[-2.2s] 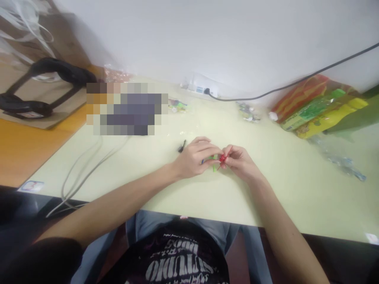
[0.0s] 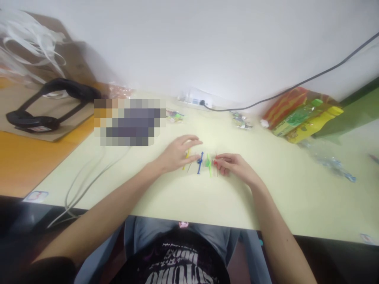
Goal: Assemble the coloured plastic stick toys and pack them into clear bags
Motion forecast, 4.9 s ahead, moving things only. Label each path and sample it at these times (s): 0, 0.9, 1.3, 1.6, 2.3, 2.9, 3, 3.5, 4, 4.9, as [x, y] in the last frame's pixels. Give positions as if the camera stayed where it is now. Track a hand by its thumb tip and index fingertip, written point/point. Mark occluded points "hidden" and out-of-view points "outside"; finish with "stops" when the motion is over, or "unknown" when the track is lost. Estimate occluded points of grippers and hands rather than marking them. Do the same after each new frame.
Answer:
red stick toy: [216, 163] [230, 161] [236, 160] stops
black stick toy: [183, 155] [206, 158] [204, 153] [205, 149] [199, 154] [200, 155] [201, 156] [202, 155] [201, 154] [196, 156]
yellow stick toy: [188, 155] [214, 152] [212, 147] stops
white stick toy: [191, 163] [217, 154] hidden hidden hidden hidden hidden hidden hidden hidden
blue stick toy: [200, 161] [221, 149] stops
green stick toy: [208, 163] [228, 150] [228, 151] stops
clear plastic bag: [187, 141] [187, 141] [187, 141] [186, 143] [188, 146] [187, 145] [187, 143] [188, 145] [192, 148] [192, 152]
left hand: [198, 156]/[202, 145] [216, 146]/[219, 138] [184, 145]/[184, 142] [183, 147]/[191, 144] [189, 154]/[192, 155] [189, 150]/[189, 152] [188, 148]/[188, 151] [193, 152]/[193, 155] [195, 151]/[194, 153] [198, 155]/[197, 157]
right hand: [217, 161]/[215, 160] [227, 159]/[229, 144] [203, 156]/[205, 151] [203, 152]/[204, 148] [203, 157]/[196, 154] [209, 157]/[200, 155] [210, 157]/[200, 156] [208, 154]/[204, 157] [208, 153]/[207, 156] [205, 158]/[201, 159]

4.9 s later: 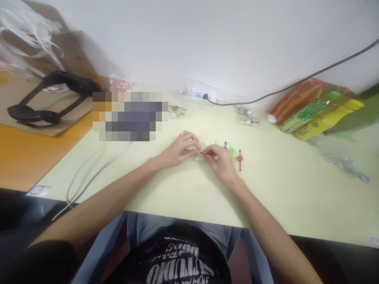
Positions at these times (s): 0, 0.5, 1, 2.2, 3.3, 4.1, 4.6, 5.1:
black stick toy: [198, 153] [191, 155] [185, 156] [178, 149] stops
yellow stick toy: [216, 144] [216, 144] [216, 144] [216, 144] [216, 147] [219, 140] [211, 144] [208, 146]
left hand: [200, 152]/[199, 154] [189, 170]/[199, 141] [193, 168]/[200, 143] [190, 165]/[198, 141] [188, 160]/[193, 135] [189, 157]/[192, 133] [190, 155]/[191, 131] [189, 152]/[189, 129]
right hand: [208, 155]/[203, 156] [205, 156]/[203, 157] [197, 159]/[194, 156] [201, 155]/[192, 153] [220, 140]/[223, 138] [218, 144]/[220, 131] [212, 150]/[214, 149] [220, 147]/[214, 149]

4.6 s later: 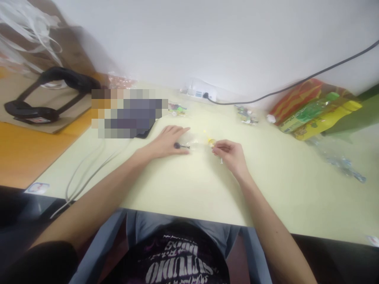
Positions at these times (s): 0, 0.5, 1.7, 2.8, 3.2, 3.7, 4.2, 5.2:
yellow stick toy: [211, 142] [208, 144] [188, 153] [187, 149] stops
white stick toy: [221, 160] [221, 160] [221, 160] [222, 148] [229, 141] [241, 144] [237, 142] [224, 146]
left hand: [189, 153]/[191, 129] [189, 151]/[189, 127] [195, 165]/[200, 137] [192, 160]/[197, 133] stops
right hand: [212, 148]/[214, 147] [220, 146]/[214, 148] [198, 155]/[191, 154] [221, 149]/[219, 152] [227, 139]/[226, 141] [249, 132]/[249, 136] [235, 137]/[236, 133] [217, 150]/[214, 136]

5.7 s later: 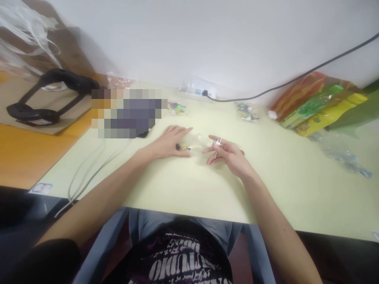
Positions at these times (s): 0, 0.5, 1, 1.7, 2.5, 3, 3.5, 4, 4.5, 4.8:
white stick toy: [217, 144] [214, 137] [213, 136] [208, 137] [209, 139] [205, 139] [194, 142] [186, 143] [185, 143] hidden
right hand: [213, 144]/[209, 137] [216, 141]/[214, 133] [216, 142]/[218, 143] [213, 144]/[216, 146] [220, 143]/[218, 145] [226, 143]/[223, 145] [201, 144]/[198, 146] [191, 144]/[187, 144] [189, 146]/[186, 145] [216, 139]/[217, 133]

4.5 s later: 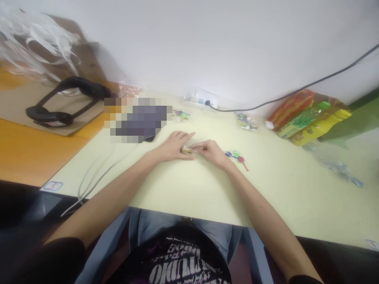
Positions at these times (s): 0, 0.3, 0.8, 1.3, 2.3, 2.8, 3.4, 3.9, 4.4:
blue stick toy: [229, 154] [229, 154] [230, 150] [228, 149] [232, 144] [214, 145] [207, 140] [227, 137] [203, 146]
left hand: [193, 159]/[196, 134] [193, 159]/[196, 134] [194, 158]/[196, 134] [194, 158]/[196, 134] [193, 158]/[196, 134] [206, 150]/[208, 148] [202, 145]/[200, 143] [194, 157]/[198, 132] [192, 161]/[195, 133]
right hand: [194, 150]/[190, 150] [218, 145]/[219, 140] [223, 151]/[223, 150] [223, 148]/[220, 152] [237, 135]/[237, 139] [211, 150]/[210, 151] [211, 150]/[207, 148] [238, 145]/[235, 147] [212, 150]/[210, 152]

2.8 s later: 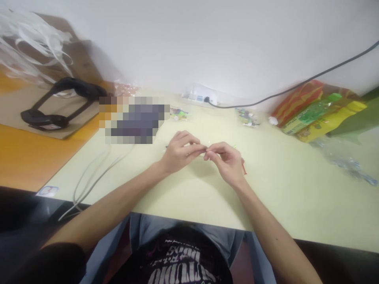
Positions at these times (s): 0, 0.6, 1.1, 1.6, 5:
blue stick toy: [206, 150] [201, 143] [224, 138] [200, 147] [183, 147]
left hand: [203, 151]/[206, 149] [199, 146]/[197, 144] [191, 158]/[195, 131] [190, 162]/[193, 133] [190, 159]/[193, 132]
right hand: [207, 152]/[207, 153] [208, 151]/[205, 149] [238, 145]/[234, 146] [211, 150]/[209, 152] unknown

